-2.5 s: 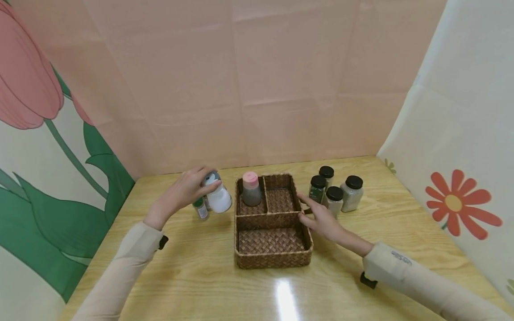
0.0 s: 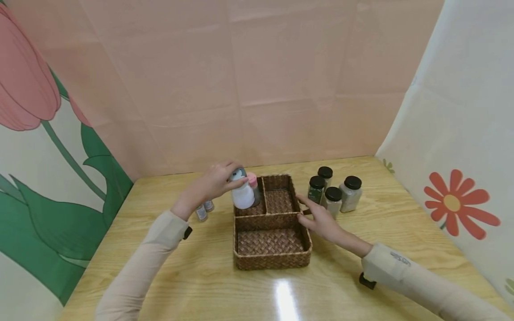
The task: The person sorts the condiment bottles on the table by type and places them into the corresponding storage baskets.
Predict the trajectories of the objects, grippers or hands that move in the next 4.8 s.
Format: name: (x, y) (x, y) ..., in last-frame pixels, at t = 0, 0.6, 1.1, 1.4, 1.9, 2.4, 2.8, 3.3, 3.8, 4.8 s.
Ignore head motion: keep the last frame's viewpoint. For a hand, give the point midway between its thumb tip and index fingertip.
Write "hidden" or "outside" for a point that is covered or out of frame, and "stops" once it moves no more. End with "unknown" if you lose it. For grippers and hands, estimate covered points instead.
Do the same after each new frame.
white bottle with light blue cap: (242, 192) (244, 195) (246, 198) (248, 199) (250, 201) stops
left hand: (259, 175) (263, 181) (265, 185) (267, 187) (270, 191) (270, 192) (270, 193) stops

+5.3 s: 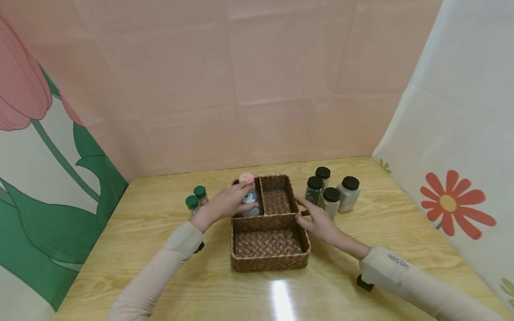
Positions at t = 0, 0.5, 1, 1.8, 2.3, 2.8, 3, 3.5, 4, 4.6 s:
left hand: (271, 197) (271, 197) (270, 195) (264, 192) (258, 191) (252, 193) (251, 194) (246, 195) (241, 194) (239, 192)

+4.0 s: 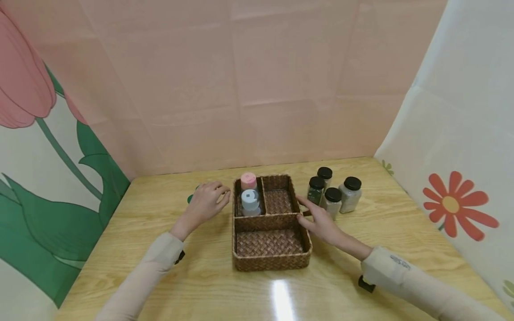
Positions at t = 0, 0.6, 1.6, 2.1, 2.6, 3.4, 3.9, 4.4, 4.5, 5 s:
small green-capped spice bottle: (190, 200) (190, 200) (190, 200) (190, 200) (190, 200) (190, 200) (190, 200) (197, 210) stops
left hand: (243, 193) (240, 192) (229, 190) (224, 190) (219, 189) (210, 190) (210, 194) (210, 198) stops

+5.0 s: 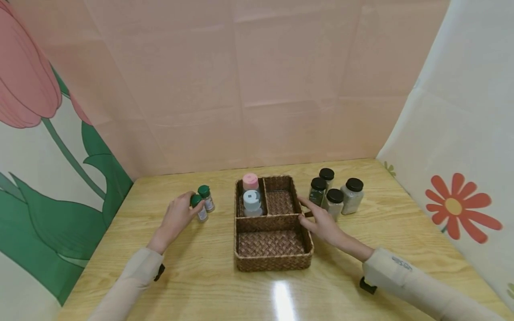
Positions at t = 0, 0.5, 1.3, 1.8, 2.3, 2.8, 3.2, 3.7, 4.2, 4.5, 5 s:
small green-capped spice bottle: (200, 210) (200, 209) (200, 208) (200, 207) (202, 207) (203, 205) (205, 202) (207, 195) (210, 187) (214, 183) (220, 178)
left hand: (214, 202) (214, 202) (213, 200) (212, 197) (214, 197) (216, 196) (218, 192) (220, 185) (223, 178) (226, 173) (233, 170)

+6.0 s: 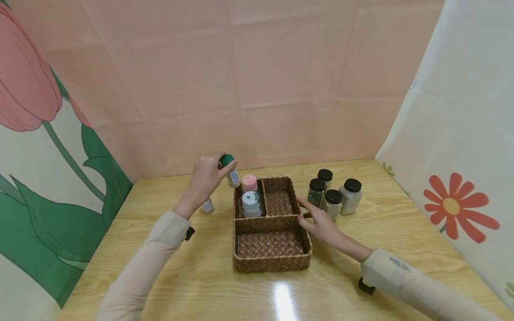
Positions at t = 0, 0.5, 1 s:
small green-capped spice bottle: (231, 171) (236, 170) (243, 168)
left hand: (245, 164) (251, 163) (258, 162)

